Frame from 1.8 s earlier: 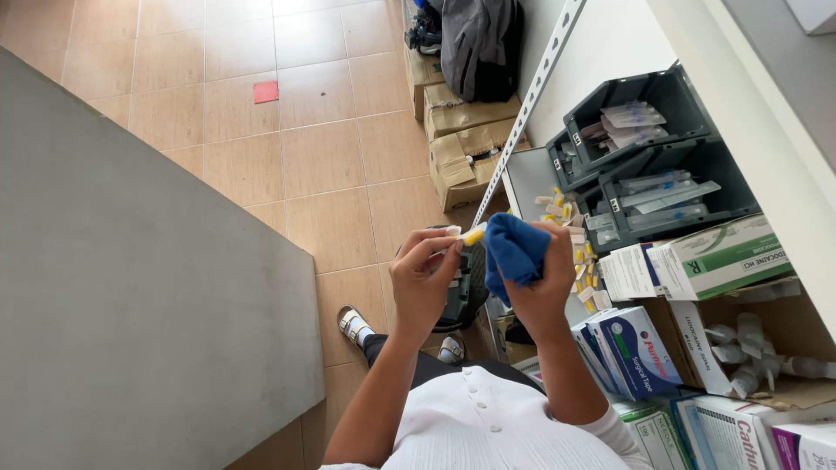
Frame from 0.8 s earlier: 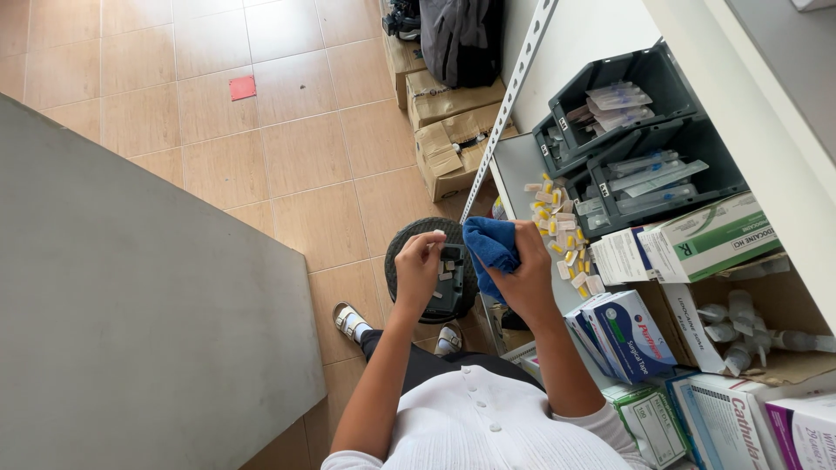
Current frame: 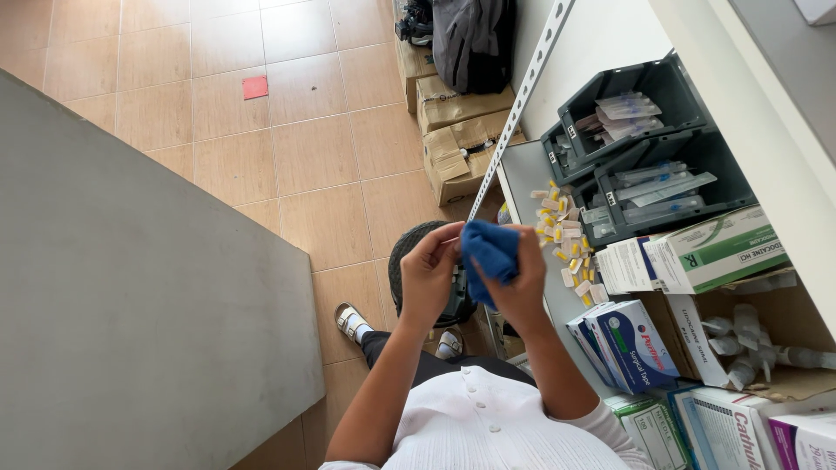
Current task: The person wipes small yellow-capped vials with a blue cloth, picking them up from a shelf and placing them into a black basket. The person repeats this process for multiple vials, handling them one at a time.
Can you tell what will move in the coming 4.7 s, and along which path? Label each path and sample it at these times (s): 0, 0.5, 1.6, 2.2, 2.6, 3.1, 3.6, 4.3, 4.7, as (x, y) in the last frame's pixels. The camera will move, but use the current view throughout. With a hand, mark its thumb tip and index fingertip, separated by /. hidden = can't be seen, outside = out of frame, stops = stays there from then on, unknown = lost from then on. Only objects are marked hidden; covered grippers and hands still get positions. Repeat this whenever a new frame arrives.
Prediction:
blue cloth: (489, 255) (506, 248) (514, 249) (497, 302) (457, 327) (430, 349) (436, 314) (375, 310) (392, 309)
small yellow-capped vial: (467, 244) (470, 240) (482, 269) (391, 262) (391, 262) (391, 262) (391, 262) (351, 272) (384, 266)
small yellow-capped vial: hidden hidden hidden hidden (387, 301) (361, 358) (349, 364) (359, 291) (369, 275)
left hand: (460, 242)/(464, 224) (463, 244)/(467, 224) (481, 276)/(487, 262) (387, 270)/(370, 249) (371, 306)/(356, 292) (366, 358)/(359, 350) (355, 356)/(343, 361) (359, 288)/(361, 287) (356, 261)/(372, 260)
right hand: (473, 256)/(496, 232) (494, 247)/(514, 226) (500, 246)/(524, 231) (486, 296)/(503, 283) (450, 321)/(461, 308) (427, 339)/(421, 332) (435, 292)/(448, 287) (370, 298)/(373, 294) (387, 303)/(395, 285)

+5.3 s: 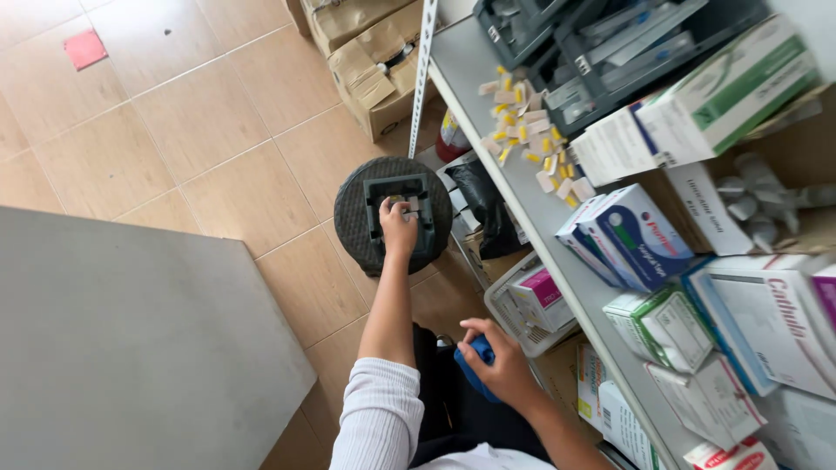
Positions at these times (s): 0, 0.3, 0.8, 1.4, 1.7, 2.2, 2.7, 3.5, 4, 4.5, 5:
blue cloth: (475, 362) (546, 307) (598, 274) (574, 271) (570, 263) (569, 251) (572, 263) (552, 254) (500, 252) (499, 262) (505, 266)
small yellow-capped vial: (469, 274) (573, 278) hidden hidden hidden hidden hidden hidden hidden hidden hidden
small yellow-capped vial: hidden hidden hidden hidden hidden hidden (564, 221) (516, 248) hidden hidden hidden
left hand: (411, 215)/(407, 205) (482, 233)/(481, 222) (548, 227)/(548, 197) (544, 222)/(548, 210) (558, 232)/(563, 213) (566, 235)/(575, 225) (567, 227)/(571, 217) (513, 243)/(523, 233) (477, 238)/(490, 233) (477, 240)/(486, 238) (469, 238)/(486, 231)
right hand: (465, 347)/(468, 322) (529, 280)/(535, 260) (592, 245)/(623, 213) (575, 239)/(594, 223) (575, 233)/(594, 222) (570, 234)/(577, 224) (579, 228)/(597, 214) (553, 216)/(572, 211) (492, 246)/(513, 218) (491, 255)/(509, 229) (489, 268)/(529, 241)

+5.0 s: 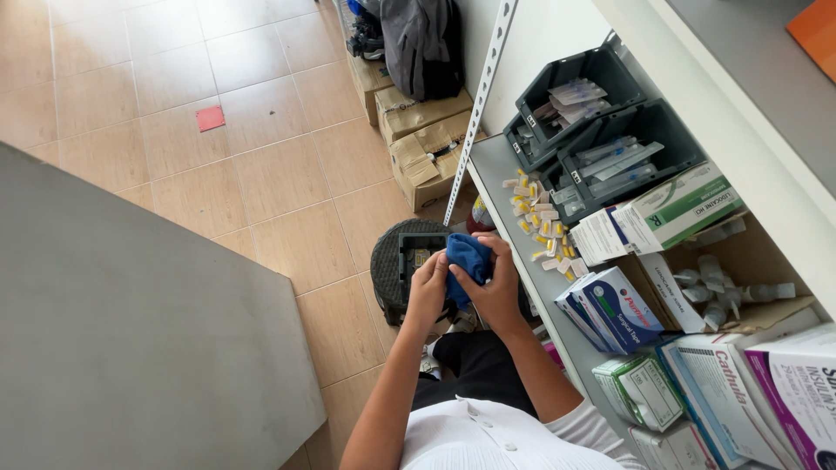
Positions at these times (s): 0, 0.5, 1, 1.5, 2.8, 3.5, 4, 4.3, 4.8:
blue cloth: (466, 264) (464, 267) (487, 273) (474, 274) (465, 274) (506, 283) (529, 283) (558, 279) (591, 325)
small yellow-capped vial: hidden hidden (464, 255) hidden (450, 249) (421, 258) (444, 254) hidden hidden
left hand: (443, 254)/(458, 250) (439, 253)/(459, 265) (458, 252)/(475, 256) (451, 262)/(463, 258) (449, 247)/(465, 263) (426, 255)/(429, 250) (448, 258)/(446, 240) (492, 243)/(494, 221) (546, 268)/(553, 242)
right hand: (456, 267)/(482, 242) (453, 268)/(466, 241) (479, 268)/(498, 247) (465, 268)/(480, 248) (455, 273)/(468, 251) (500, 272)/(518, 254) (522, 273)/(540, 258) (555, 266)/(572, 255) (594, 312)/(612, 307)

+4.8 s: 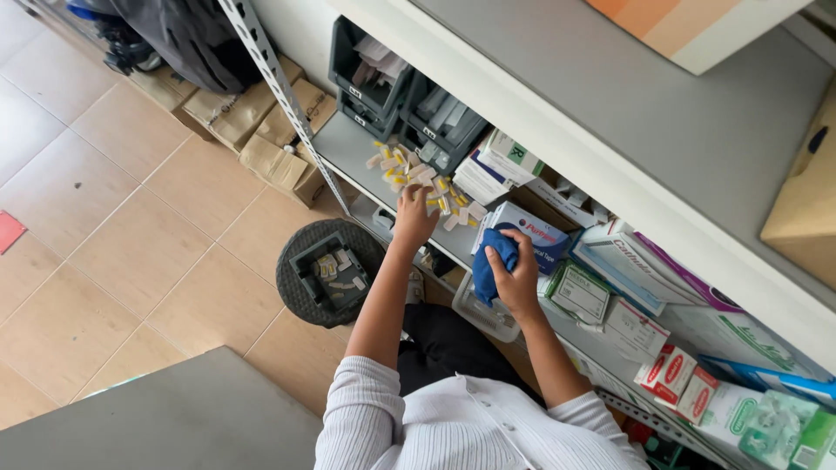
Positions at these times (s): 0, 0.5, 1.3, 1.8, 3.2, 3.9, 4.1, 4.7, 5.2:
blue cloth: (492, 261) (480, 267) (465, 271) (450, 238) (315, 335) (306, 338) (313, 322) (327, 305) (332, 329)
small yellow-capped vial: hidden hidden (432, 204) (429, 221) hidden hidden (294, 322) (308, 321) (313, 326)
left hand: (438, 214)/(431, 187) (464, 226)/(458, 192) (437, 205)/(437, 203) (414, 224)/(414, 228) (317, 318)/(323, 314) (296, 341)/(295, 335) (296, 336)/(296, 332) (306, 334)/(308, 331) (310, 335)/(309, 330)
right hand: (489, 249)/(503, 234) (473, 254)/(486, 239) (457, 256)/(467, 240) (467, 220)/(474, 202) (305, 341)/(291, 321) (296, 345)/(280, 326) (296, 321)/(284, 301) (307, 298)/(302, 278) (302, 337)/(295, 307)

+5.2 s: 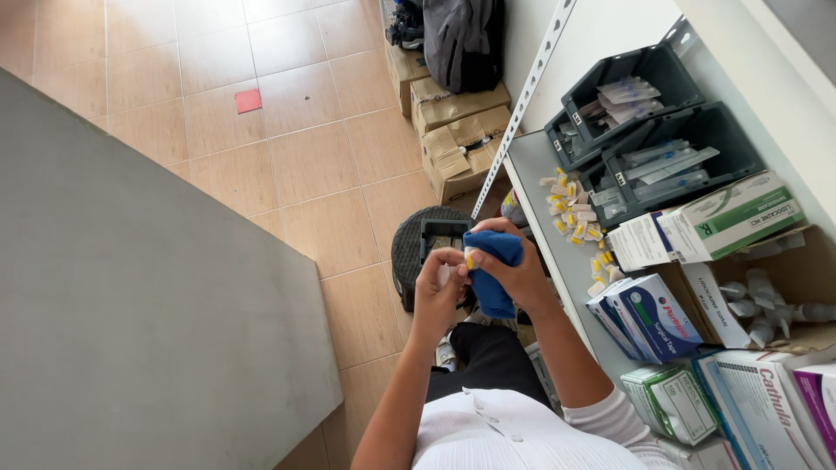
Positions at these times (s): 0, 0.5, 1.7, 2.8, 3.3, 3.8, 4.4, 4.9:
blue cloth: (492, 266) (469, 277) (470, 287) (488, 267) (511, 278) (504, 273) (485, 277) (485, 273)
small yellow-capped vial: (469, 260) (444, 251) hidden (465, 266) (457, 242) (465, 259) (450, 265) (446, 269)
small yellow-capped vial: hidden hidden hidden hidden hidden (467, 243) (463, 256) (463, 261)
left hand: (464, 265)/(462, 262) (445, 258)/(449, 258) (449, 266)/(452, 262) (461, 262)/(466, 261) (448, 235)/(450, 232) (461, 238)/(464, 223) (466, 257)/(472, 258) (466, 261)/(472, 254)
right hand: (471, 256)/(475, 234) (456, 269)/(458, 249) (453, 277)/(455, 256) (476, 253)/(482, 235) (498, 263)/(504, 247) (492, 255)/(497, 240) (471, 262)/(477, 243) (472, 262)/(479, 242)

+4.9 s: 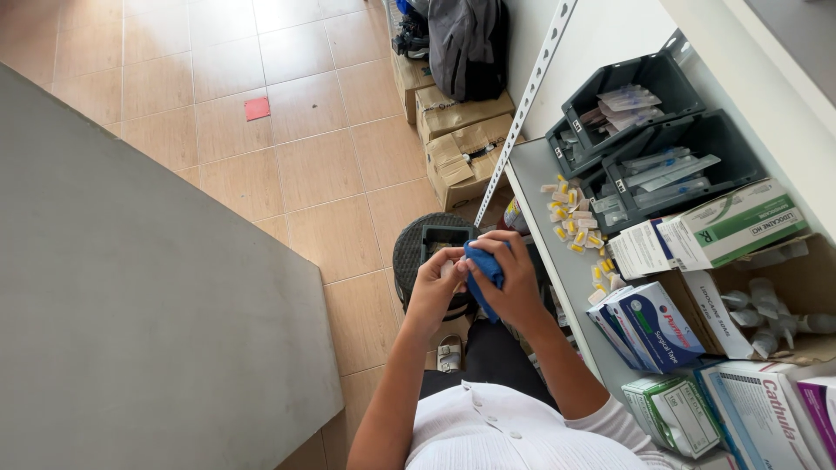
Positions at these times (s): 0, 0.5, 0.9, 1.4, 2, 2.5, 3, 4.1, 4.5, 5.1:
blue cloth: (483, 273) (487, 270) (486, 278) (489, 282) (480, 281) (476, 275) (482, 280) (482, 281) (502, 268) (500, 279)
left hand: (465, 262)/(471, 255) (460, 267)/(466, 254) (466, 271)/(456, 247) (467, 273)/(467, 247) (451, 269)/(456, 246) (446, 257)/(461, 261) (462, 264)/(474, 266) (462, 267)/(474, 267) (452, 263)/(464, 257) (448, 263)/(461, 263)
right hand: (471, 262)/(478, 242) (477, 265)/(476, 247) (474, 265)/(474, 247) (478, 264)/(479, 248) (467, 270)/(468, 253) (463, 274)/(467, 253) (466, 278)/(472, 260) (462, 282)/(467, 261) (493, 252)/(498, 236) (482, 272)/(484, 251)

